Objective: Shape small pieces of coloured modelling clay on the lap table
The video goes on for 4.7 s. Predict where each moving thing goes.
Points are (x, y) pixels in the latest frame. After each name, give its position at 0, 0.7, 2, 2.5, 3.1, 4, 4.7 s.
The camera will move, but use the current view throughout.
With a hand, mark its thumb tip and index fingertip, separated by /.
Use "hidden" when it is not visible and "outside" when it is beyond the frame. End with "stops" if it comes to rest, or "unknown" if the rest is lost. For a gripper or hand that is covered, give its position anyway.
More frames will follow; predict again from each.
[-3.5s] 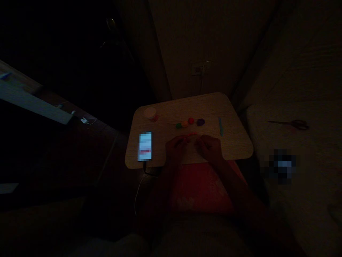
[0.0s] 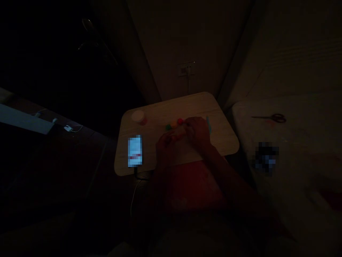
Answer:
left hand: (177, 137)/(176, 133) (174, 137)/(174, 133) (180, 139)/(177, 134) (180, 139)/(179, 137) (179, 139)/(177, 135) (171, 142)/(174, 140) (176, 139)/(172, 135)
right hand: (186, 127)/(184, 124) (180, 136)/(179, 133) (182, 138)/(178, 135) (181, 138)/(179, 136) (182, 138)/(179, 136) (182, 135)/(182, 133) (177, 143)/(177, 141)

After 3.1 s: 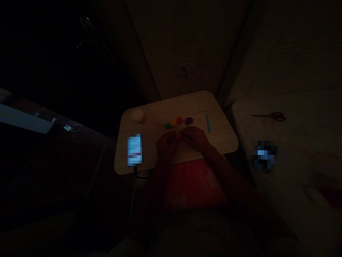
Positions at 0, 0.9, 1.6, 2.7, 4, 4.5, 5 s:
left hand: (179, 138)/(176, 134) (171, 141)/(174, 139) (176, 138)/(171, 134) (179, 139)/(178, 146) (177, 138)/(177, 146) (176, 138)/(176, 147) (180, 140)/(178, 146)
right hand: (182, 136)/(178, 135) (181, 134)/(182, 131) (176, 142)/(176, 140) (178, 142)/(178, 141) stops

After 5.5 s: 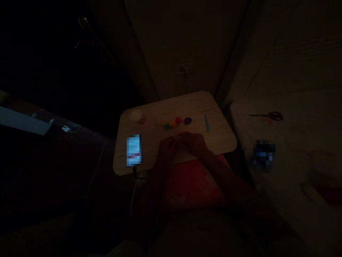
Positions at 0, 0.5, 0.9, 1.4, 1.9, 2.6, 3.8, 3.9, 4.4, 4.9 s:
left hand: (178, 140)/(179, 146) (177, 139)/(179, 142) (179, 140)/(180, 142) (179, 140)/(180, 142) (177, 140)/(179, 143) (170, 137)/(173, 135) (167, 137)/(169, 141) (169, 137)/(171, 141) (180, 148)/(183, 146) (181, 147)/(183, 140)
right hand: (177, 143)/(178, 142) (178, 142)/(177, 139) (178, 142)/(176, 139) (178, 143)/(176, 140) (179, 142)/(177, 142) (181, 137)/(177, 135) (182, 135)/(177, 133) (184, 134)/(178, 131) (184, 133)/(180, 133) (183, 135)/(183, 136)

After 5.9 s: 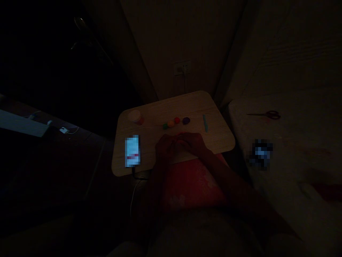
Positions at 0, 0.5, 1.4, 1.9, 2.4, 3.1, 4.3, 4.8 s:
left hand: (176, 141)/(178, 139) (171, 138)/(170, 139) (168, 137)/(170, 136) (171, 140)/(170, 142) (167, 136)/(170, 134) (170, 139)/(170, 140) (172, 140)/(173, 141) (172, 140)/(174, 143)
right hand: (178, 141)/(175, 141) (180, 138)/(177, 139) (181, 137)/(179, 141) (181, 137)/(179, 140) (181, 137)/(180, 141) (182, 136)/(180, 140) (181, 137)/(180, 141) (174, 148)/(173, 138)

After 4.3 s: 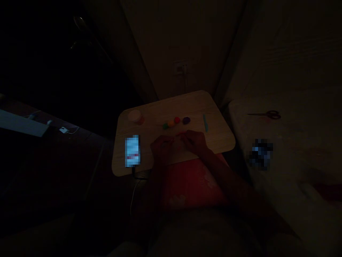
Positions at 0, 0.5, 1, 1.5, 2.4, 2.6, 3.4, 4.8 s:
right hand: (181, 136)/(180, 141) (174, 147)/(173, 138) (175, 145)/(173, 140) (177, 142)/(175, 141) (178, 142)/(178, 143) (177, 143)/(176, 141) (177, 143)/(176, 142) (180, 141)/(178, 140)

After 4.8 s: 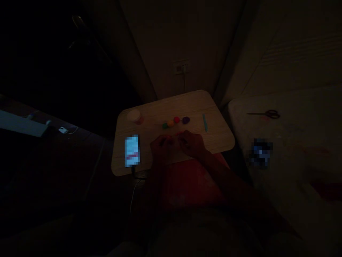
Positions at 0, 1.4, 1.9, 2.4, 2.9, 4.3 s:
left hand: (170, 137)/(171, 139) (172, 139)/(172, 141) (165, 135)/(168, 131) (169, 136)/(171, 136) (171, 139)/(170, 142) (169, 139)/(171, 142)

